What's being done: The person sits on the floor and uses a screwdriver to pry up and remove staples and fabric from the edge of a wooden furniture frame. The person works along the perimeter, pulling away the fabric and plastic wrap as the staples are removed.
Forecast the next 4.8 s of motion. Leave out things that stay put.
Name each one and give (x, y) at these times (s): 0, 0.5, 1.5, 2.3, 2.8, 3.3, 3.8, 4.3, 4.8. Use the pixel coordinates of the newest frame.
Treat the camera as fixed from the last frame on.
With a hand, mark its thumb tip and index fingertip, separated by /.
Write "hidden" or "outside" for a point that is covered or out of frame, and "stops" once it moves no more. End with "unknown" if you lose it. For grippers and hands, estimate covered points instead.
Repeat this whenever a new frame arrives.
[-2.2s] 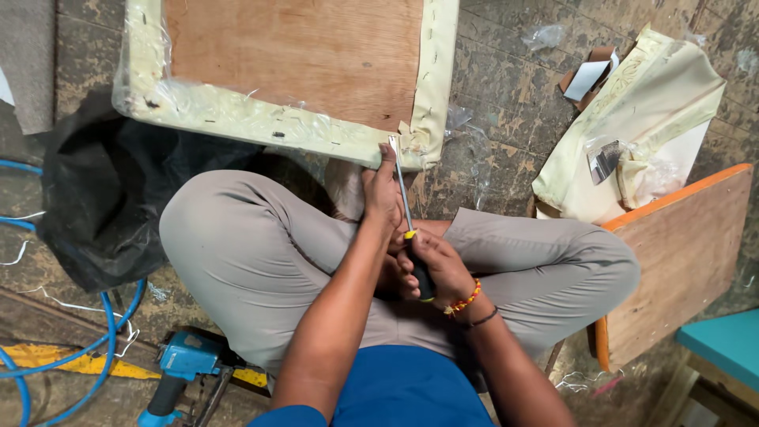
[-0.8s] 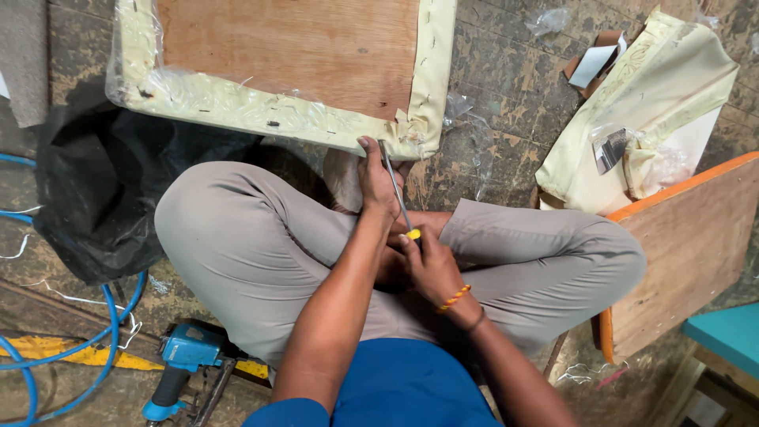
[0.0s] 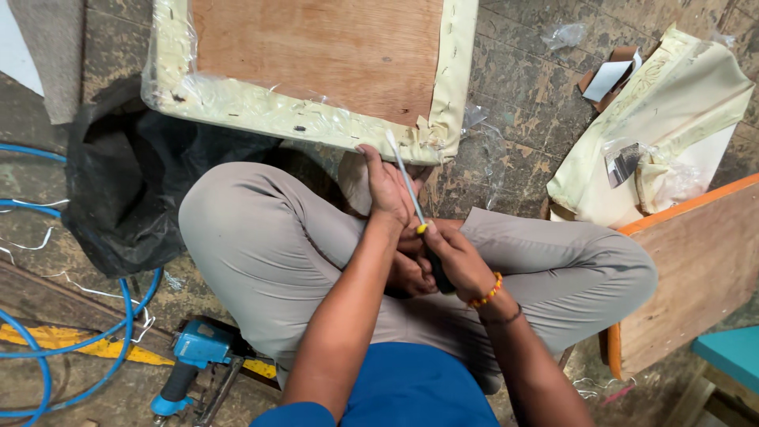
screwdriver with black and yellow handle: (421, 222) (413, 215) (415, 207) (475, 227) (449, 249) (446, 232) (449, 228) (441, 232) (436, 227)
plywood seat frame with cream fabric edges: (315, 36) (314, 39) (314, 25) (369, 39) (368, 50) (360, 53) (357, 57) (357, 48) (354, 48)
left hand: (360, 149)/(390, 135) (366, 144)/(396, 130) (371, 134)/(400, 125) (444, 154)/(466, 160) (381, 153)/(403, 138) (415, 157)/(408, 148) (407, 156)/(403, 150) (383, 155)/(391, 144) (391, 154)/(395, 146)
right hand: (430, 229)/(410, 240) (428, 216)/(411, 237) (425, 208)/(413, 226) (478, 237)/(472, 248) (457, 256)/(444, 266) (455, 237)/(436, 246) (464, 232)/(445, 244) (438, 246)/(446, 231) (450, 228)/(431, 241)

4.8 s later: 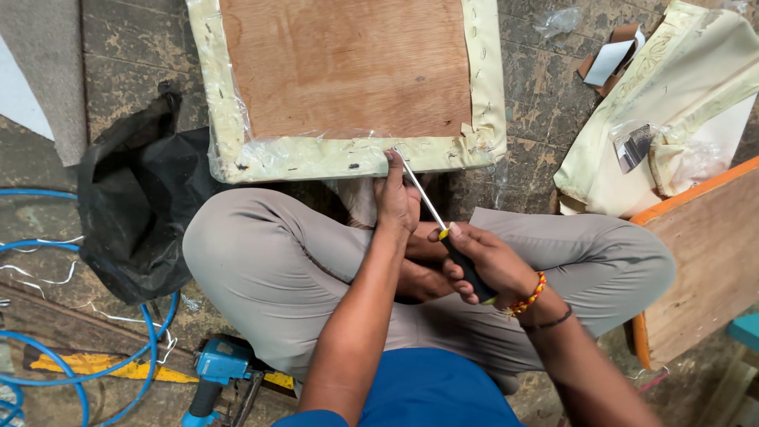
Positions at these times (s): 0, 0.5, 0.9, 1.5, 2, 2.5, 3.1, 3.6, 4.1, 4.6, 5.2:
screwdriver with black and yellow handle: (441, 227) (440, 221) (439, 245) (441, 242) (440, 242) (438, 241) (437, 231) (479, 237) (444, 227) (441, 220) (447, 204)
plywood seat frame with cream fabric edges: (346, 50) (344, 45) (343, 50) (345, 52) (346, 44) (345, 49) (345, 44) (358, 37) (366, 52) (364, 51) (360, 43)
left hand: (393, 154)/(397, 144) (387, 150)/(396, 145) (377, 153)/(399, 147) (411, 159)/(402, 144) (416, 161)/(406, 146) (363, 148)/(388, 138) (370, 144)/(393, 149) (394, 153)/(418, 136) (383, 156)/(389, 141) (390, 150)/(395, 139) (391, 148)/(396, 138)
right hand: (455, 227)/(438, 241) (438, 237)/(450, 219) (444, 257)/(430, 259) (440, 249)/(432, 246) (447, 251)/(432, 257) (447, 246)/(435, 256) (433, 243)/(441, 232) (475, 256)/(481, 228) (455, 238)/(437, 229) (452, 228)/(434, 225) (456, 234)/(452, 202)

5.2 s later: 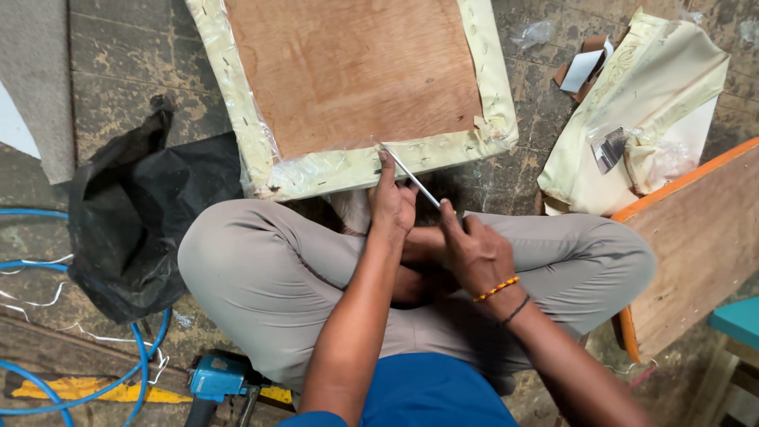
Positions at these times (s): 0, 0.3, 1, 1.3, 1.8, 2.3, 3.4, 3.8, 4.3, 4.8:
screwdriver with black and yellow handle: (440, 208) (437, 234) (443, 218) (435, 231) (431, 230) (433, 212) (464, 235) (455, 223) (444, 245) (423, 223)
plywood seat frame with cream fabric edges: (351, 57) (352, 56) (353, 56) (354, 56) (353, 57) (355, 46) (368, 57) (368, 51) stops
left hand: (384, 156)/(388, 147) (376, 158)/(389, 149) (390, 157)/(390, 148) (391, 164)/(387, 152) (389, 156)/(385, 146) (390, 149)/(389, 140) (400, 163)/(397, 149) (411, 161)/(404, 148) (352, 164)/(379, 140) (368, 155)/(382, 139)
right hand: (450, 236)/(445, 205) (441, 247)/(432, 233) (444, 238)/(444, 207) (436, 245)/(436, 220) (442, 235)/(427, 235) (437, 237)/(435, 209) (477, 241)/(457, 235) (454, 243)/(455, 212) (448, 260)/(443, 237) (434, 224)/(417, 224)

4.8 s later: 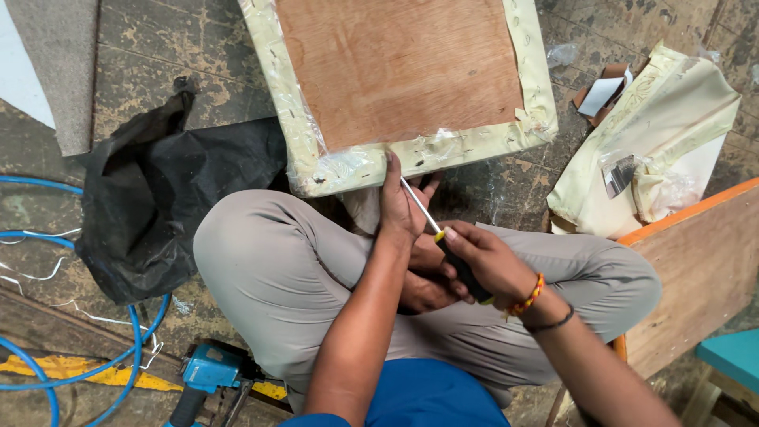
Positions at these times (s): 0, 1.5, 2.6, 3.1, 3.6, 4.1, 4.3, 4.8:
screwdriver with black and yellow handle: (438, 231) (446, 216) (464, 255) (452, 242) (471, 242) (463, 252) (451, 257) (474, 269)
plywood seat frame with cream fabric edges: (397, 50) (406, 48) (428, 58) (430, 50) (426, 45) (429, 46) (427, 42) (430, 59)
left hand: (389, 158)/(400, 143) (406, 157)/(406, 146) (414, 173)/(404, 159) (420, 169)/(407, 154) (416, 169)/(404, 151) (334, 166)/(314, 159) (298, 81)/(324, 93) (297, 123)/(323, 125)
right hand: (450, 233)/(431, 232) (444, 244)/(449, 213) (475, 262)/(454, 254) (451, 258)/(452, 236) (470, 257)/(470, 234) (459, 277)/(457, 252) (451, 286)/(449, 261) (470, 298)/(467, 272)

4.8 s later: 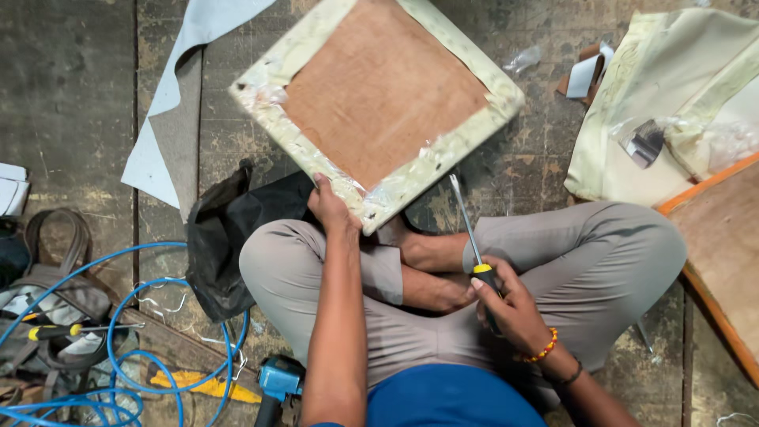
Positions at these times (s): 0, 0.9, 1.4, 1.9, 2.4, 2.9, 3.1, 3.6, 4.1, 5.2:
screwdriver with black and yellow handle: (478, 259) (451, 276) (454, 277) (467, 241) (456, 287) (458, 287) (458, 286) (453, 283) (460, 256) (461, 253)
plywood seat frame with cream fabric edges: (382, 97) (339, 125) (340, 127) (338, 124) (336, 128) (335, 130) (336, 129) (338, 120) (335, 119) (333, 123)
left hand: (314, 171)/(336, 169) (408, 219)/(363, 213) (408, 216)/(367, 212) (401, 212)/(369, 207) (402, 223)/(375, 213) (409, 226)/(374, 208) (410, 228)/(372, 209) (382, 208)/(371, 201) (375, 203)/(369, 199) (379, 204)/(364, 198)
right hand: (477, 285)/(475, 264) (459, 293)/(450, 279) (461, 292)/(452, 282) (490, 265)/(462, 234) (462, 302)/(455, 281) (462, 301)/(452, 279) (462, 300)/(455, 285) (455, 302)/(448, 286) (476, 278)/(454, 244) (473, 278)/(466, 250)

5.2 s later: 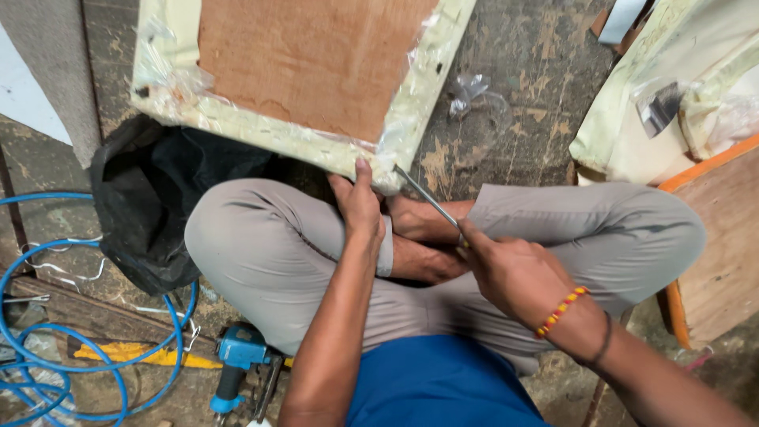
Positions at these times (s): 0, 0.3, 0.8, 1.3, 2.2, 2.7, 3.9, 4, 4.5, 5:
screwdriver with black and yellow handle: (463, 230) (447, 235) (455, 229) (481, 228) (405, 146) (400, 144) (447, 191) (469, 209) (473, 196) (471, 198)
plywood seat frame with cream fabric edges: (308, 43) (310, 37) (316, 19) (316, 20) outside outside (322, 7) (324, 16) (320, 15) (315, 23)
left hand: (362, 158)/(341, 146) (362, 157)/(342, 146) (359, 151)/(347, 142) (400, 187)/(339, 165) (369, 171)/(377, 157) (344, 144)/(350, 130) (352, 142)/(346, 129) (352, 155)/(317, 140) (383, 177)/(344, 161) (343, 140)/(339, 141)
right hand: (475, 261)/(469, 227) (452, 265)/(449, 227) (478, 231)/(443, 227) (481, 260)/(491, 226) (372, 177)/(407, 153) (368, 170)/(398, 149) (445, 222)/(452, 190) (474, 240)/(479, 204) (488, 223)/(474, 185) (485, 223)/(473, 181)

